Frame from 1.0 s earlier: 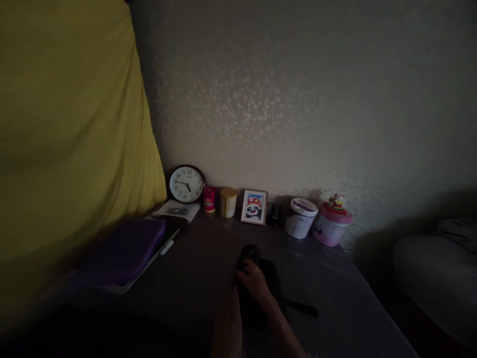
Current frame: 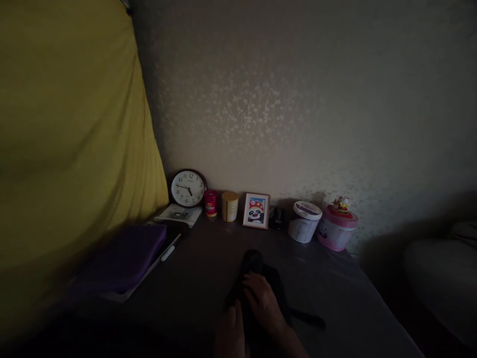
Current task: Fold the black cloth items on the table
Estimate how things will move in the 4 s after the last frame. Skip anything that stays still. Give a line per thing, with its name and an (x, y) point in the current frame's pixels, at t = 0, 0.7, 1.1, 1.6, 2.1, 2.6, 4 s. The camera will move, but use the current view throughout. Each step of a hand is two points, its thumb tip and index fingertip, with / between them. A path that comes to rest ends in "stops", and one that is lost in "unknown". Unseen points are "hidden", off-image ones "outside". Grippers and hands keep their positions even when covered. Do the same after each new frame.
left hand: (235, 342)/(237, 304) (236, 345)/(235, 305) (237, 344)/(235, 303) (241, 340)/(235, 303) (242, 341)/(235, 304) (241, 342)/(235, 304) (235, 330)/(241, 298)
right hand: (248, 290)/(241, 284) (244, 282)/(236, 283) (270, 257)/(267, 253) (283, 283)/(278, 287) (266, 272)/(266, 270) (250, 269)/(253, 259) (247, 290)/(239, 286)

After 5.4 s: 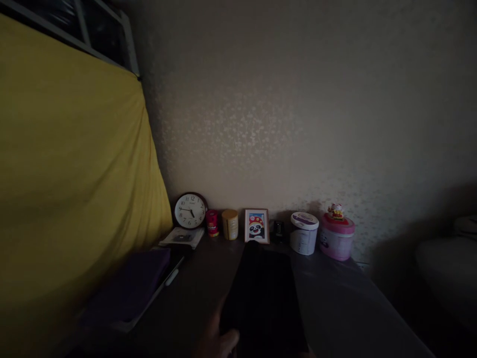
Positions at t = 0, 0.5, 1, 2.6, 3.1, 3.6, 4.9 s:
black folding umbrella: (257, 303) (254, 317) (258, 316) (254, 311) (253, 309) (253, 311) (254, 314)
left hand: (229, 330)/(229, 285) (236, 357)/(234, 312) outside/(237, 313) (249, 355)/(247, 321) (239, 355)/(245, 326) outside/(244, 323) outside/(241, 320)

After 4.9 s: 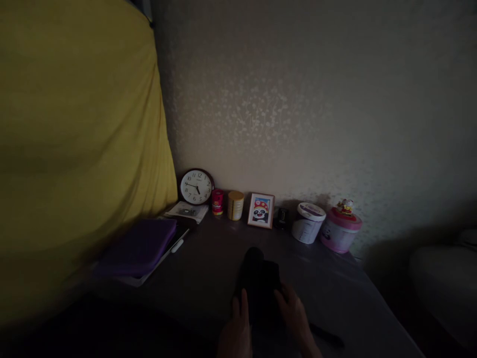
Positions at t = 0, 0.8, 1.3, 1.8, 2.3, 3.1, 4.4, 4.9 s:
black folding umbrella: (256, 288) (254, 287) (254, 286) (255, 284) (253, 287) (265, 287) (273, 294) (270, 294)
left hand: (241, 328)/(244, 292) (244, 325)/(242, 294) (243, 327)/(240, 298) (251, 322)/(246, 308) (241, 333)/(239, 295) (249, 320)/(247, 288) (269, 329)/(263, 314) (265, 322)/(259, 309)
right hand: (277, 290)/(276, 283) (244, 277)/(245, 267) (241, 277)/(238, 281) (241, 284)/(234, 283) (250, 261)/(243, 259) (289, 282)/(286, 280) (270, 281)/(270, 274) (260, 279)/(260, 276)

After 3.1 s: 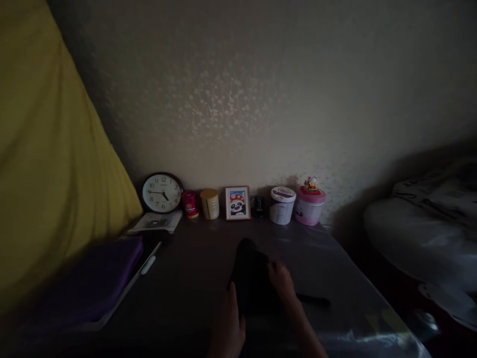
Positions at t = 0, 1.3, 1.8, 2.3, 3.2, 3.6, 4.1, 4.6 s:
left hand: (237, 315)/(232, 285) (257, 317)/(250, 304) (253, 312)/(246, 301) (246, 322)/(235, 285) (240, 324)/(234, 293) (244, 321)/(235, 293) stops
right hand: (271, 266)/(269, 264) (253, 270)/(253, 263) (243, 272)/(243, 268) (238, 276)/(237, 281) (245, 255)/(239, 256) (279, 250)/(274, 251) (273, 269)/(271, 265) (253, 282)/(252, 269)

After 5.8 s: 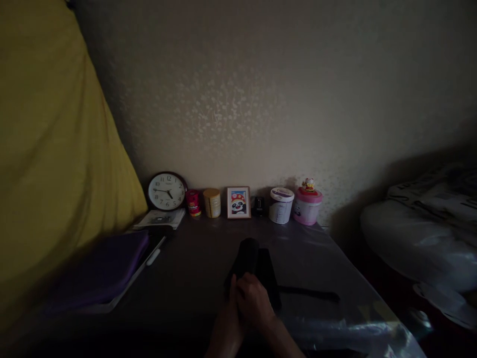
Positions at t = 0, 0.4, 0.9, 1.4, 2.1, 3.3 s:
right hand: (240, 288)/(236, 294) (248, 282)/(240, 278) (243, 248)/(237, 249) (269, 245)/(263, 249) unknown

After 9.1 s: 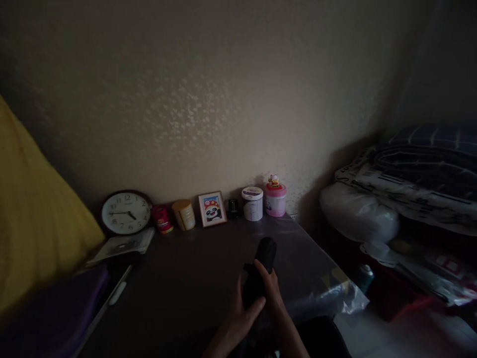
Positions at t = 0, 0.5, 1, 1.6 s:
left hand: (260, 301)/(243, 273) (245, 305)/(239, 275) stops
right hand: (257, 261)/(259, 263) (248, 269)/(245, 262) (253, 277)/(252, 275) (259, 281)/(260, 279)

